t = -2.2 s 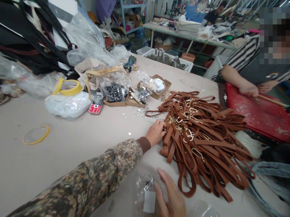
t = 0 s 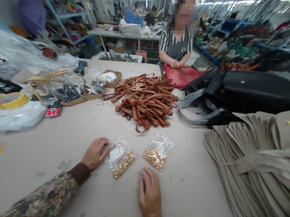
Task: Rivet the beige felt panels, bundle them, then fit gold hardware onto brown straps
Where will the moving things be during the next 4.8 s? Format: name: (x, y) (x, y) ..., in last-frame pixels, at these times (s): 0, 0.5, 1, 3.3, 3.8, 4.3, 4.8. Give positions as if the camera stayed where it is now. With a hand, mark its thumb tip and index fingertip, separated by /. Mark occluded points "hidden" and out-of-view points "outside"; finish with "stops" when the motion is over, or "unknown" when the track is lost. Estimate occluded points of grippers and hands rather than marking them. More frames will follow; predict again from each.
clear plastic bag of gold rivets: (120, 158) (120, 158) (120, 158) (133, 198) (138, 177) (141, 175) (137, 174)
left hand: (110, 148)/(109, 145) (105, 147)/(105, 145) (101, 155)/(104, 145) (112, 191)/(114, 186) (114, 183)/(115, 177) (118, 196)/(125, 167) (118, 193)/(126, 164)

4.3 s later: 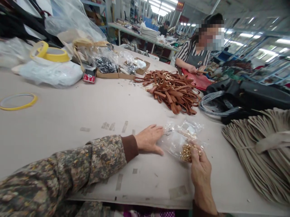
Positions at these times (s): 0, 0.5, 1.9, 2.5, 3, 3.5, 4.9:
clear plastic bag of gold rivets: (179, 145) (175, 143) (172, 144) (169, 145) (171, 144) (169, 144) (169, 139)
left hand: (164, 155)/(168, 134) (163, 154)/(168, 132) (157, 142)/(163, 140) (158, 134)/(157, 138) (157, 145)/(161, 137) (157, 143)/(159, 140) (160, 136)/(161, 134)
right hand: (192, 147)/(190, 142) (193, 146)/(189, 142) (193, 148)/(185, 143) (190, 149)/(183, 144) (192, 147)/(184, 144) (188, 147)/(181, 144) (188, 143)/(184, 136)

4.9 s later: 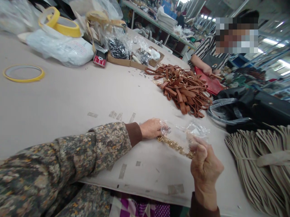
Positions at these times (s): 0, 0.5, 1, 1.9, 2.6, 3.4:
clear plastic bag of gold rivets: (177, 139) (176, 136) (180, 138) (181, 135) (182, 136) (185, 132)
right hand: (199, 147)/(193, 139) (196, 141)/(193, 134) (191, 152)/(197, 141) (193, 150)/(192, 146) (179, 150)/(183, 142) (181, 145)/(182, 144)

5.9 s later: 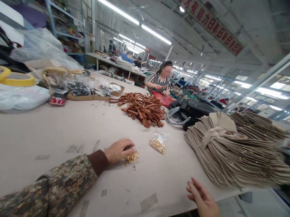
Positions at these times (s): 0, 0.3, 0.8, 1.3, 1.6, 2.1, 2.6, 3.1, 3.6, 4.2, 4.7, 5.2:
clear plastic bag of gold rivets: (158, 143) (158, 143) (158, 142) (158, 143) (159, 141) (159, 150) (158, 150) (157, 152) (166, 150) (165, 152) (167, 153) (168, 152)
small heap of gold rivets: (132, 158) (132, 157) hidden hidden hidden (112, 153) stops
left hand: (134, 151)/(133, 149) (136, 175)/(140, 149) (136, 160)/(133, 163) (122, 162)/(124, 162) (132, 157)/(137, 150) (151, 143)/(154, 135) (149, 143)/(149, 144) (153, 152)/(153, 155) (158, 154)/(160, 151) (156, 166)/(151, 142) (156, 167)/(153, 147) (157, 167)/(154, 149)
right hand: (190, 187)/(190, 181) (161, 149)/(163, 147) (155, 152)/(156, 149) (161, 145)/(164, 148) (166, 142)/(164, 145) (168, 150)/(167, 152) (165, 149)/(166, 146) (166, 149)/(167, 145) (176, 151)/(170, 152) (178, 151)/(174, 152) (179, 151)/(174, 154) (182, 148)/(176, 153)

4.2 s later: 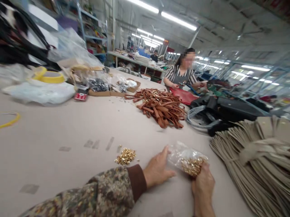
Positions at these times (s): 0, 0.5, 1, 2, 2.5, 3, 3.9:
clear plastic bag of gold rivets: (187, 160) (188, 162) (190, 161) (195, 160) (190, 156) (195, 156) (198, 158)
left hand: (176, 177)/(170, 146) (175, 177)/(172, 151) (176, 177)/(172, 154) (176, 177)/(174, 155) (176, 176)/(175, 155) stops
right hand: (206, 163)/(198, 162) (208, 163)/(199, 164) (213, 161)/(203, 164) (218, 158)/(210, 162) (213, 153)/(207, 157) (216, 152)/(210, 157) (226, 157)/(215, 158)

